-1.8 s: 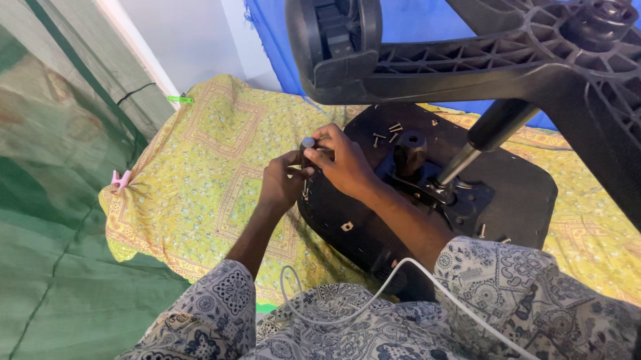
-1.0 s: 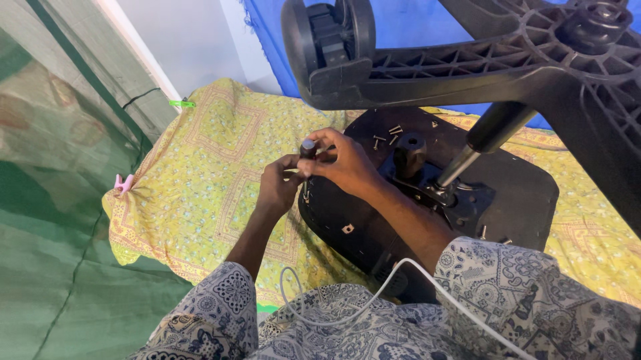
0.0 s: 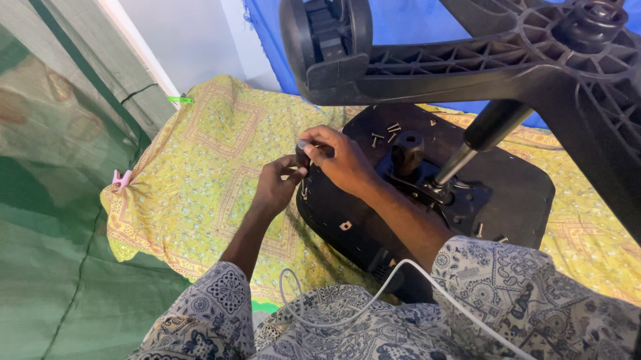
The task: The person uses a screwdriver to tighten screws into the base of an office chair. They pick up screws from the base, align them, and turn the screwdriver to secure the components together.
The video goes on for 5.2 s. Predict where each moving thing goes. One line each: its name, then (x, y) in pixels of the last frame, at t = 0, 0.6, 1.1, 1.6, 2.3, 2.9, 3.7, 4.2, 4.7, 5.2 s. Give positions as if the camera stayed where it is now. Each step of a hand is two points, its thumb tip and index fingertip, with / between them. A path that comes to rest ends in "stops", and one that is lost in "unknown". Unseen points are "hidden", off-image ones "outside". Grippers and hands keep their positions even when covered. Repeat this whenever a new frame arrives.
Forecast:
right hand: (304, 148)/(303, 137) (302, 146)/(301, 136) (301, 149)/(305, 136) (302, 149)/(306, 136) (308, 147)/(292, 142) (302, 149)/(299, 134) (303, 148)/(300, 133) (299, 155)/(314, 138) (298, 154)/(314, 132) (306, 144)/(313, 129)

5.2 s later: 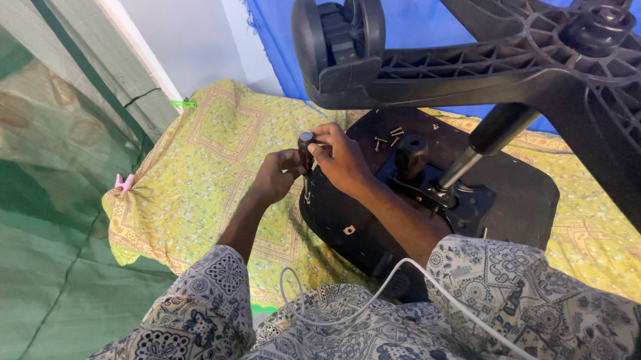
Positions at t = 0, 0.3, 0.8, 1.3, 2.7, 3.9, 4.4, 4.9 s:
left hand: (304, 173)/(311, 163) (310, 176)/(301, 165) (308, 175)/(299, 168) (309, 168)/(309, 160) (311, 179)/(304, 167) (311, 170)/(308, 156) (316, 177)/(303, 164) (312, 170)/(307, 161)
right hand: (308, 146)/(315, 131) (302, 152)/(307, 137) (301, 155)/(299, 140) (307, 141)/(305, 136) (303, 161)/(314, 145) (312, 156)/(309, 132) (302, 161)/(308, 141) (299, 161)/(310, 141)

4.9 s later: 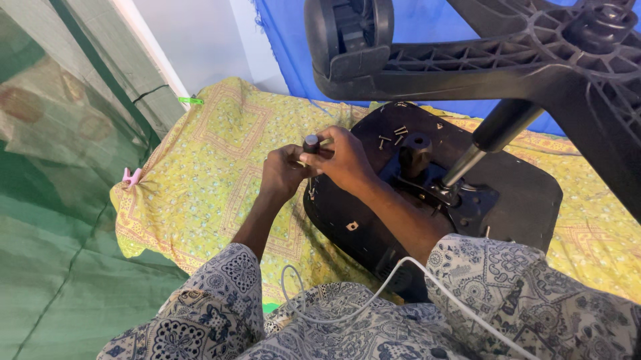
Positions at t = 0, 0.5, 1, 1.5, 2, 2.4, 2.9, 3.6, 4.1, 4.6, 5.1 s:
right hand: (304, 159)/(315, 140) (315, 151)/(314, 126) (312, 155)/(313, 132) (307, 159)/(318, 141) (305, 159)/(315, 136) (308, 157)/(316, 134) (316, 151)/(317, 121) (315, 154)/(317, 134) (304, 154)/(311, 138) (315, 148)/(321, 136) (307, 157)/(316, 138)

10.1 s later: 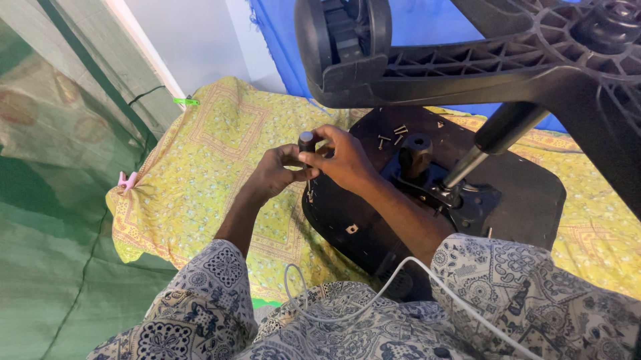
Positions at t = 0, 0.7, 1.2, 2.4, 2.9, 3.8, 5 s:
screwdriver with dark red handle: (307, 163) (309, 162) (309, 161) (309, 161) (307, 158) (315, 159) (417, 210)
left hand: (311, 176)/(310, 165) (311, 170)/(312, 159) (314, 168)/(306, 159) (314, 170)/(308, 158) (309, 164)/(306, 155) (317, 178)/(307, 165) (338, 201)/(349, 188)
right hand: (305, 158)/(311, 137) (307, 157)/(311, 135) (305, 154)/(314, 138) (305, 156)/(309, 136) (309, 146)/(309, 126) (309, 151)/(315, 132) (373, 197)/(393, 204)

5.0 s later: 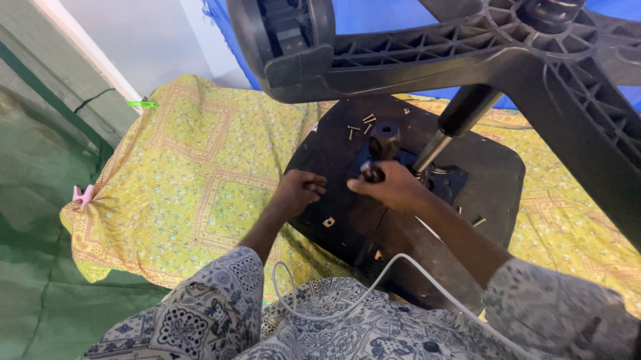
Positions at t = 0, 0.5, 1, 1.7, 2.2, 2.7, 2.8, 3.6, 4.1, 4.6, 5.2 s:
screwdriver with dark red handle: (396, 196) (437, 250) (473, 255) (490, 259) (477, 255) (428, 225) (412, 220) (323, 181) (323, 183) (320, 181) (320, 186)
metal screw: hidden (397, 221) (431, 216) (463, 218) (457, 220) (462, 217) (463, 217) (471, 212) stops
left hand: (318, 194)/(327, 179) (393, 217)/(394, 216) (381, 210)/(366, 206) (370, 223)/(355, 229) (370, 224)/(355, 231) (395, 200)/(377, 203) (414, 197)/(408, 204) (339, 177)/(333, 183) (329, 189)/(318, 172) (328, 184)/(315, 174) (339, 177)/(309, 159)
right hand: (351, 187)/(372, 192) (395, 231)/(398, 233) (434, 226)/(439, 223) (462, 227)/(474, 225) (453, 227)/(472, 229) (425, 199)/(423, 200) (418, 193)/(419, 189) (438, 223)/(436, 221) (436, 264)/(442, 255) (439, 266)/(447, 259) (441, 267)/(450, 260)

